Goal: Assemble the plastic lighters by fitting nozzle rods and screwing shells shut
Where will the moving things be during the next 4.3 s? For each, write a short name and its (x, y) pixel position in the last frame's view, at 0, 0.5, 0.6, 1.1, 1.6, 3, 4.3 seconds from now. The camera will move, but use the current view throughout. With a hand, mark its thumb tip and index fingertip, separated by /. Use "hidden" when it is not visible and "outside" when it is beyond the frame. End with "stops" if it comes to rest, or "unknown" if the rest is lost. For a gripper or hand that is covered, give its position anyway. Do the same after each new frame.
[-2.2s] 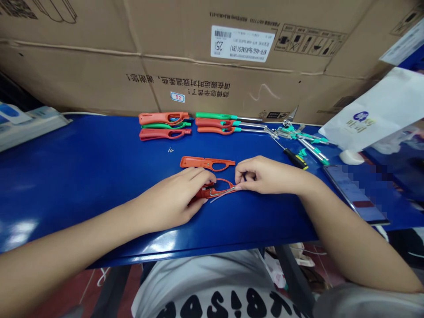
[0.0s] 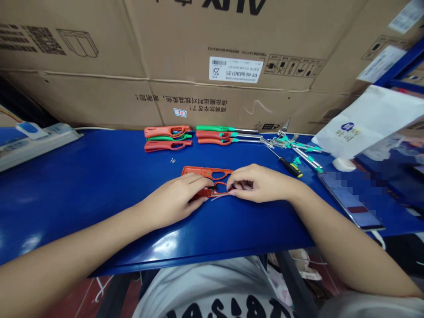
left hand: (206, 197)/(213, 192) (203, 195)/(213, 188) (203, 195)/(213, 189) (205, 195)/(217, 191) (202, 195)/(216, 191) (201, 195)/(215, 193) (211, 189)/(212, 189)
right hand: (234, 193)/(229, 194) (275, 145)/(271, 143) (275, 144)/(272, 142) (272, 145)/(269, 147) (290, 152)/(291, 141) (278, 145)/(279, 146) (221, 191)/(221, 192)

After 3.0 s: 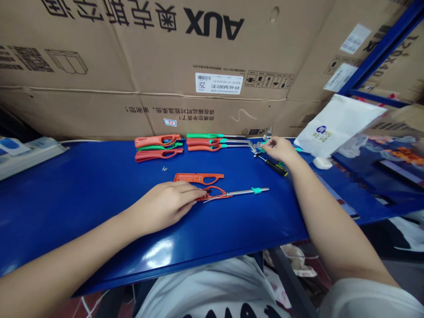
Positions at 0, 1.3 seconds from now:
left hand: (194, 201)/(207, 197) (203, 194)/(204, 194)
right hand: (264, 148)/(265, 149) (212, 195)/(213, 196)

